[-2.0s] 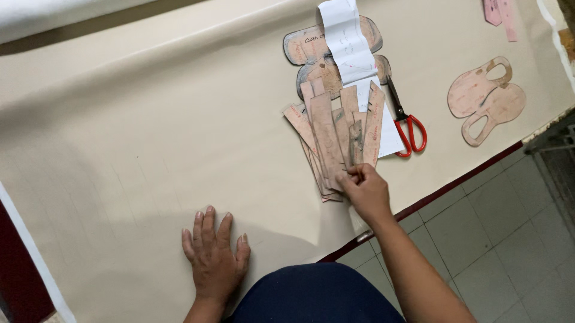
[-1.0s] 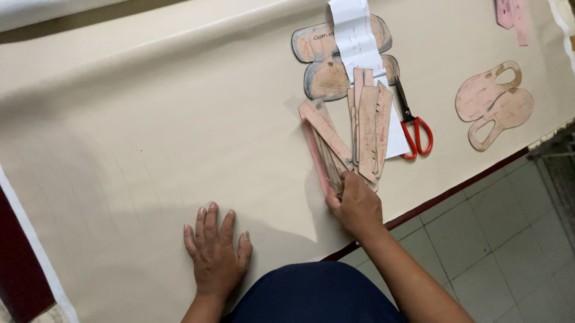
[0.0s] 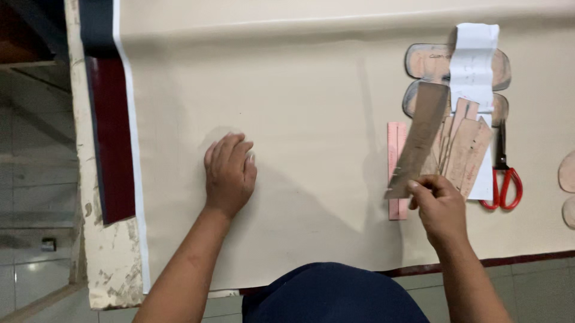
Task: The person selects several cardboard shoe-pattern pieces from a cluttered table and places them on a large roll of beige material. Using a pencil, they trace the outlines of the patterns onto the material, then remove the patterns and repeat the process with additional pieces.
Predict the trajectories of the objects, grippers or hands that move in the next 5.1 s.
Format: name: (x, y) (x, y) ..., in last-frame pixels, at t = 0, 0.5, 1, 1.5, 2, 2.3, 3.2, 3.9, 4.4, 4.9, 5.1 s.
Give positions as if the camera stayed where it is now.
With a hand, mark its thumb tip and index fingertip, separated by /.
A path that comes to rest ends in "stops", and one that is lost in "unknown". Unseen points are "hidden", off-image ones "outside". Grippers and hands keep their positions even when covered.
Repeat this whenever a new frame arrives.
notched curved cardboard pattern strip: (420, 139) (299, 123) (296, 125) (295, 125) (295, 123) (294, 123) (295, 123) (295, 122) (295, 123) (294, 123) (287, 108)
thin yellow tracing pencil: hidden (317, 145) (309, 139) (313, 141) (311, 139) (311, 139) (311, 139) (310, 140) (311, 140) (316, 117) (312, 105)
left hand: (252, 161)/(252, 145) (265, 148)/(261, 126) (285, 161)/(284, 131) (271, 149)/(276, 128) (284, 163)/(278, 132) (286, 163)/(283, 133) (287, 161)/(283, 133) (287, 162)/(284, 134) (287, 162)/(283, 133) (291, 170)/(283, 132) (290, 166)/(278, 128)
right hand: (410, 183)/(410, 183) (305, 157)/(316, 149) (308, 158)/(306, 131) (306, 166)/(306, 131) (304, 166)/(305, 130) (304, 166)/(304, 130) (304, 173)/(303, 129) (306, 165)/(304, 130) (311, 159)/(304, 130) (301, 129)/(307, 123) (302, 114)/(301, 115)

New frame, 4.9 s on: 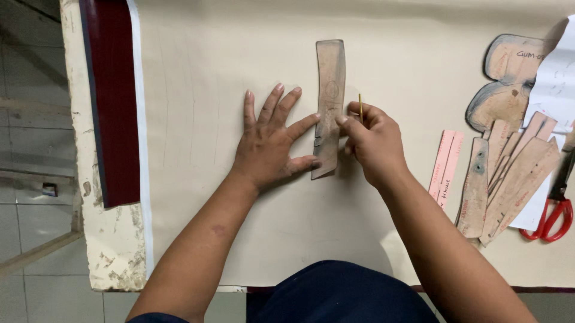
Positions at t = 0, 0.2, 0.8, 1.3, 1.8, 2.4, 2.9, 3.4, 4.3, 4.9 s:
notched curved cardboard pattern strip: (330, 108) (327, 90) (339, 107) (332, 112) stops
thin yellow tracing pencil: (360, 108) (362, 94) (362, 102) (351, 120) (350, 121) (349, 121) (348, 122) (350, 121) (349, 123) (370, 102)
left hand: (320, 165)/(317, 119) (320, 161)/(311, 113) (311, 150)/(311, 113) (318, 160)/(317, 128) (288, 131)/(296, 116) (318, 156)/(318, 120) (318, 156)/(318, 121) (318, 156)/(319, 121) (319, 158)/(319, 121) (340, 170)/(336, 143)
right hand: (341, 120)/(346, 112) (347, 105)/(345, 105) (343, 118)/(346, 113) (341, 147)/(347, 112) (340, 147)/(346, 112) (340, 146)/(345, 111) (341, 146)/(344, 111) (341, 146)/(344, 111) (341, 147)/(343, 111) (357, 109)/(355, 103)

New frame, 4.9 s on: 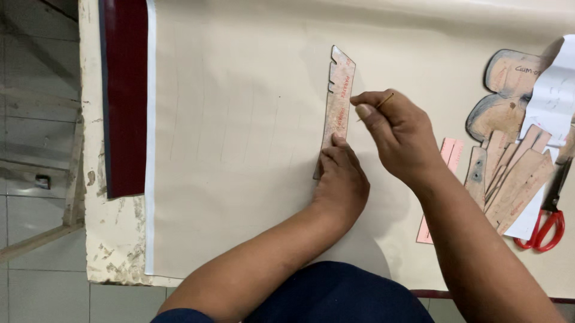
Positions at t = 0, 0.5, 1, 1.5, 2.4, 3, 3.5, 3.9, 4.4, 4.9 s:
notched curved cardboard pattern strip: (337, 114) (340, 110) (341, 111) (340, 109) (342, 104) (342, 105) (342, 102) (340, 104) (339, 112) (339, 113)
thin yellow tracing pencil: (377, 106) (366, 98) (356, 91) (346, 83) (353, 69) (360, 55) (353, 35) (373, 55) (356, 139) (344, 182)
left hand: (343, 172)/(341, 146) (349, 186)/(351, 162) (347, 187)/(355, 162) (362, 145)/(342, 113) (349, 149)/(349, 136) (339, 153)/(343, 128) (338, 152)/(340, 126) (338, 148)/(339, 138) (331, 155)/(337, 133) (331, 159)/(339, 122)
right hand: (365, 112)/(362, 106) (324, 145)/(331, 143) (324, 145)/(327, 142) (340, 87)/(339, 84) (344, 71)/(348, 69) (348, 57)/(353, 54) (346, 36)/(348, 36) (366, 55)/(371, 56) (357, 143)/(358, 139) (350, 188)/(348, 184)

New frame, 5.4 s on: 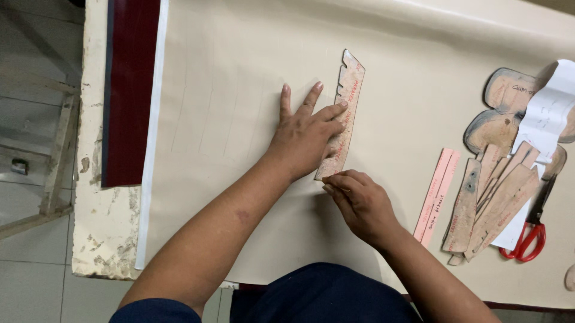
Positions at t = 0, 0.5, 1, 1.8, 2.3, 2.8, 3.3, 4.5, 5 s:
notched curved cardboard pattern strip: (343, 116) (343, 117) (397, 142) (369, 122) stops
thin yellow tracing pencil: (327, 182) (375, 141) (396, 156) (382, 149) (385, 158) (384, 158) (384, 158) (383, 158) (405, 121)
left hand: (333, 152)/(339, 134) (325, 139)/(336, 129) (355, 146)/(364, 138) (349, 161)/(361, 116) (351, 164)/(360, 120) unknown
right hand: (328, 189)/(326, 181) (365, 145)/(356, 146) (396, 157)/(375, 163) (370, 159)/(378, 145) (368, 179)/(375, 144) (366, 180)/(375, 145) (365, 179)/(374, 144) (367, 179)/(374, 144) (398, 127)/(393, 120)

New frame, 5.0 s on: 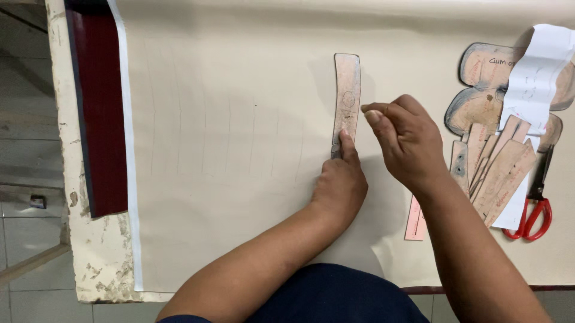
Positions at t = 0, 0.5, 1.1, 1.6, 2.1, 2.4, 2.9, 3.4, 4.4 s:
thin yellow tracing pencil: (376, 112) (362, 82) (347, 47) (370, 71) (362, 176) (341, 185) (345, 170) (343, 153) (364, 132)
left hand: (343, 176)/(342, 146) (346, 177)/(346, 157) (342, 162)/(345, 147) (338, 154)/(344, 127) (337, 154)/(344, 131) (337, 159)/(343, 132) (337, 139)/(339, 136) (339, 128)/(340, 133) (337, 127)/(341, 131)
right hand: (369, 119)/(365, 113) (337, 125)/(341, 122) (347, 46)/(350, 44) (372, 72)/(375, 70) (367, 181)/(369, 176) (348, 193)/(349, 187) (349, 174)/(351, 170) (347, 156)/(350, 151) (356, 134)/(355, 133)

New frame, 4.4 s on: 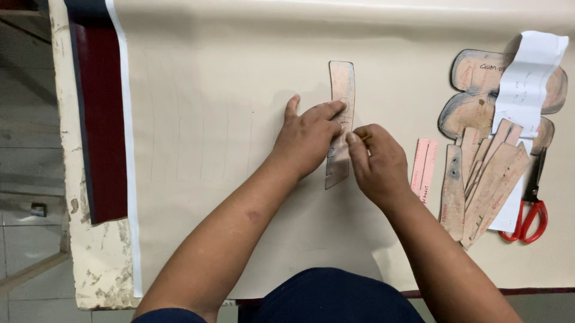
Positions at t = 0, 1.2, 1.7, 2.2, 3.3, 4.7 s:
notched curved cardboard pattern strip: (341, 124) (370, 129) stops
thin yellow tracing pencil: (359, 136) (394, 159) (391, 162) (391, 164) (389, 164) (407, 133)
left hand: (333, 132)/(338, 136) (352, 155)/(356, 126) (360, 160)/(357, 124) unknown
right hand: (352, 139)/(351, 137) (374, 161)/(385, 151) (373, 166)/(382, 146) (372, 164)/(381, 145) (372, 165)/(380, 144) (398, 136)/(394, 128)

